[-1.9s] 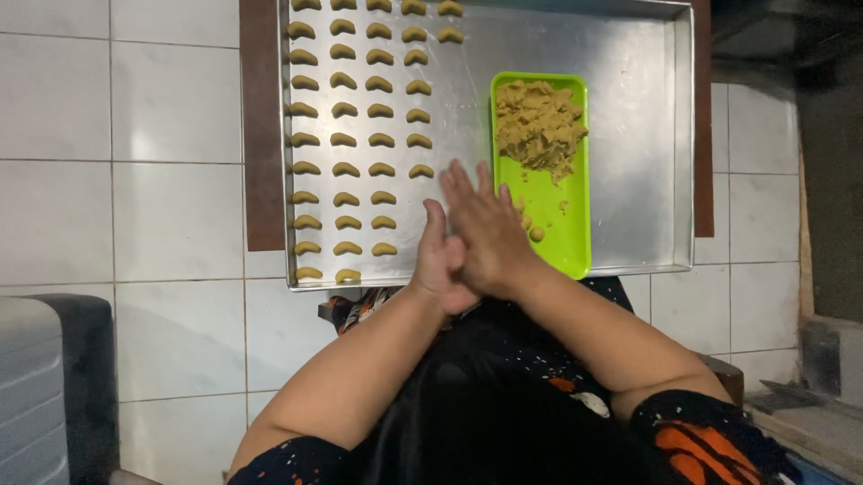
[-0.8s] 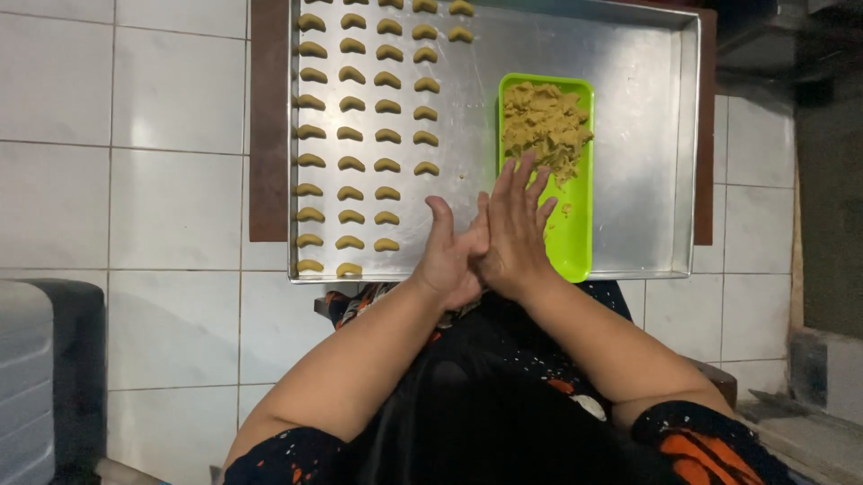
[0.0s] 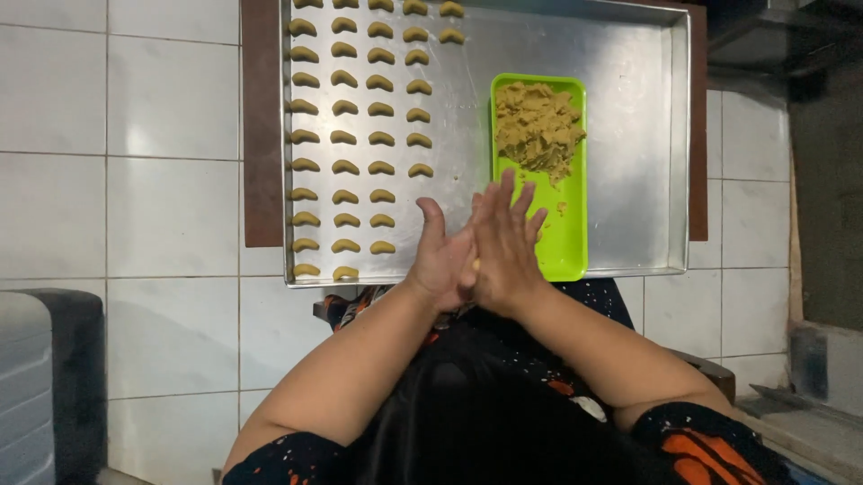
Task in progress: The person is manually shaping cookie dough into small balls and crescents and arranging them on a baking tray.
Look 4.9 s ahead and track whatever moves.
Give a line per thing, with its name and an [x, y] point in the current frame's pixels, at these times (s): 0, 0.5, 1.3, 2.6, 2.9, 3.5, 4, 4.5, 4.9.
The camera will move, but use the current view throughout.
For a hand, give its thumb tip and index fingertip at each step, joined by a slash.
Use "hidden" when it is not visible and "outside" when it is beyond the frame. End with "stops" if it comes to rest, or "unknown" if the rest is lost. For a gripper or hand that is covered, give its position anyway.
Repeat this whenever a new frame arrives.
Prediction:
small dough ball: [476, 265] [485, 255] hidden hidden hidden hidden hidden hidden [489, 291]
left hand: [411, 188]/[503, 176] [413, 198]/[489, 191] [446, 193]/[495, 200] [467, 204]/[550, 213] [475, 202]/[569, 208] [513, 319]/[501, 222] [455, 207]/[528, 213] [442, 197]/[522, 208] [452, 197]/[518, 195]
right hand: [458, 275]/[489, 183] [467, 263]/[503, 173] [466, 255]/[461, 247] [487, 238]/[515, 162] [519, 233]/[555, 162] [490, 299]/[514, 191] [472, 287]/[493, 205] [474, 301]/[490, 201] [473, 318]/[472, 223]

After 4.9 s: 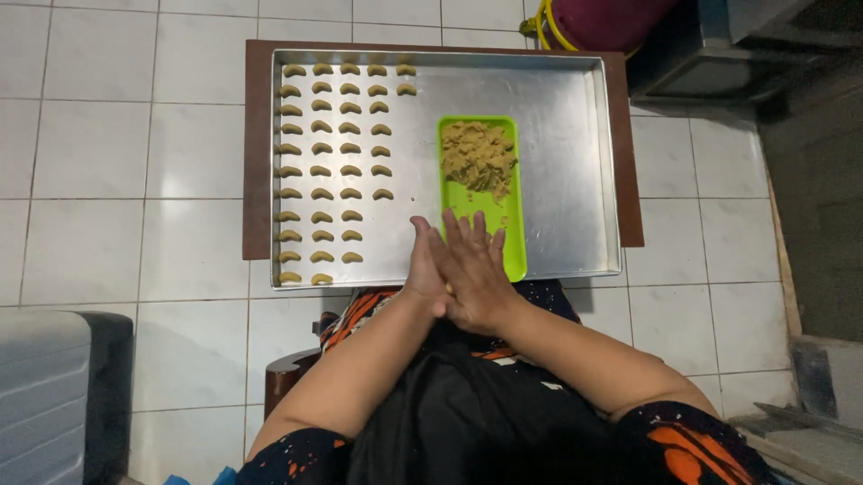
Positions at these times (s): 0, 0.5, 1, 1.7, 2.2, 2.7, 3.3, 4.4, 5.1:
small dough ball: [449, 288] [458, 284] [467, 271] [466, 266] hidden hidden [446, 239] hidden hidden
left hand: [412, 212]/[471, 208] [409, 215]/[482, 227] [413, 223]/[483, 231] [407, 221]/[472, 238] [411, 220]/[484, 229] [413, 228]/[474, 239] [421, 200]/[456, 215] [434, 228]/[429, 227] [411, 212]/[413, 209]
right hand: [433, 309]/[431, 232] [440, 292]/[447, 230] [452, 272]/[458, 214] [466, 250]/[467, 190] [451, 245]/[465, 195] [446, 239]/[462, 193] [500, 227]/[496, 214] [477, 223]/[478, 224] [500, 201]/[487, 191]

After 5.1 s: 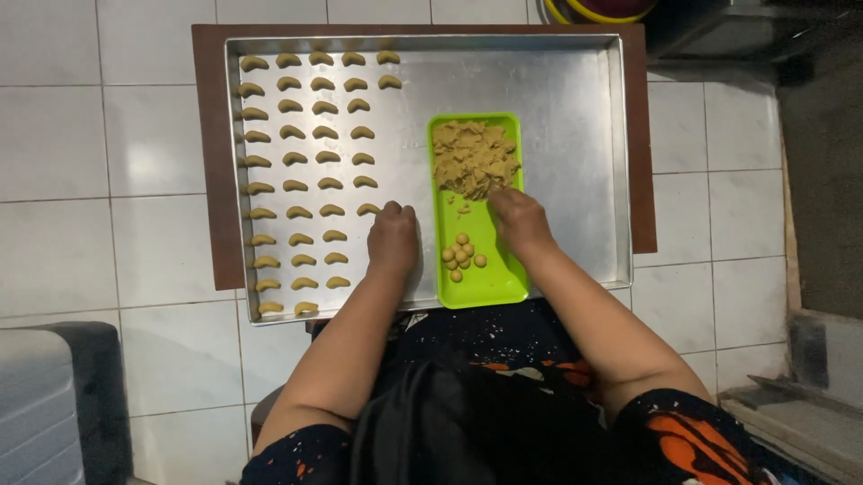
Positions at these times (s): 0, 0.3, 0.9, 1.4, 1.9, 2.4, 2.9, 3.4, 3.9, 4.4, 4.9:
left hand: [403, 224]/[405, 220] [420, 217]/[420, 209] [444, 235]/[448, 216] [440, 231]/[439, 214] [427, 205]/[438, 204] [470, 228]/[488, 221] [416, 234]/[477, 237] [422, 246]/[513, 250] [423, 245]/[511, 239] [430, 253]/[517, 249] [431, 248]/[517, 248]
right hand: [501, 209]/[487, 198] [492, 215]/[500, 194] [488, 225]/[487, 222] [460, 208]/[462, 207] [466, 215]/[462, 206] [468, 284]/[470, 275] [441, 382]/[422, 278] [464, 317]/[477, 235] [469, 280]/[505, 204] [470, 279]/[508, 200] [444, 306]/[480, 206]

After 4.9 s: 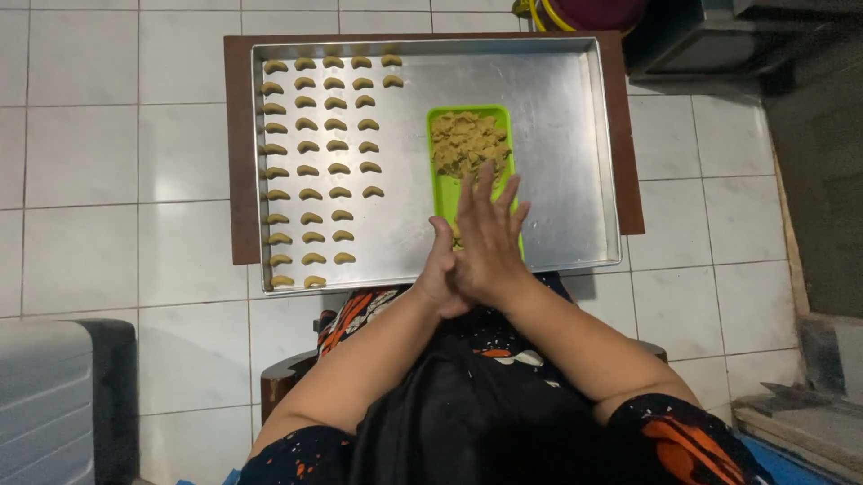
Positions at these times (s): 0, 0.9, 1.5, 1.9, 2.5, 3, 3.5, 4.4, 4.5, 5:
left hand: [423, 216]/[504, 219] [401, 211]/[487, 218] [419, 215]/[498, 214] [411, 208]/[507, 215] [416, 194]/[476, 185] [414, 196]/[473, 182] [387, 198]/[471, 179] [401, 208]/[480, 215] [408, 208]/[491, 212] [408, 215]/[487, 223]
right hand: [433, 260]/[466, 174] [496, 235]/[464, 175] [467, 224]/[485, 167] [461, 249]/[482, 177] [421, 258]/[436, 191] [423, 283]/[424, 201] [447, 254]/[461, 195] [442, 266]/[449, 210] [458, 232]/[471, 179] [451, 230]/[464, 174]

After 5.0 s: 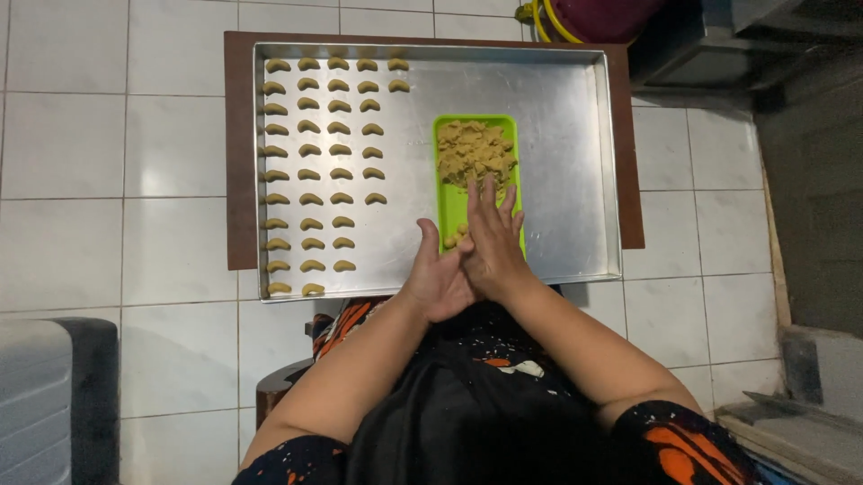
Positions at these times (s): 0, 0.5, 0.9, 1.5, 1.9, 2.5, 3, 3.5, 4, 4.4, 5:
small dough ball: [462, 275] [461, 273] [460, 271] hidden hidden [454, 249] hidden hidden hidden hidden hidden
small dough ball: hidden hidden hidden hidden hidden hidden hidden [489, 190] [477, 229] [464, 271] [448, 263]
left hand: [415, 223]/[493, 232] [415, 222]/[493, 231] [395, 216]/[479, 222] [417, 220]/[482, 222] [422, 222]/[486, 233] [422, 202]/[466, 222] [426, 200]/[441, 205] [429, 201]/[445, 208] [442, 208]/[480, 212] [409, 213]/[489, 227] [428, 203]/[486, 229]
right hand: [459, 240]/[473, 183] [452, 240]/[469, 182] [454, 273]/[476, 194] [453, 238]/[472, 182] [459, 241]/[474, 194] [485, 214]/[496, 188] [480, 188]/[476, 169] [488, 191]/[489, 185] [447, 264]/[447, 263] [461, 237]/[461, 230] [424, 302]/[430, 217]

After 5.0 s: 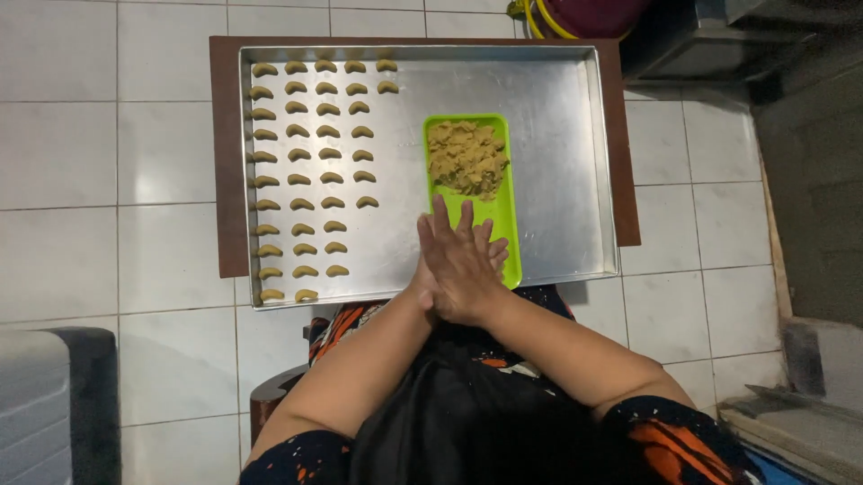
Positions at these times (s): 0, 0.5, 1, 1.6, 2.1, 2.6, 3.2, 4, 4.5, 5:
small dough ball: [440, 265] [430, 260] [425, 252] [423, 248] [441, 260] hidden hidden [446, 259] [439, 252] [432, 245]
left hand: [418, 205]/[476, 230] [382, 208]/[456, 209] [383, 203]/[443, 198] [384, 199]/[438, 193] [391, 208]/[465, 206] [432, 220]/[488, 230] [415, 212]/[476, 213] [415, 212]/[470, 216] [422, 215]/[446, 214] [377, 203]/[453, 199]
right hand: [416, 306]/[420, 220] [493, 192]/[495, 199] [482, 213]/[483, 217] [476, 217]/[476, 215] [467, 230]/[444, 220] [457, 237]/[478, 169] [426, 322]/[441, 231] [450, 269]/[448, 253] [452, 233]/[450, 227] [478, 165]/[472, 165]

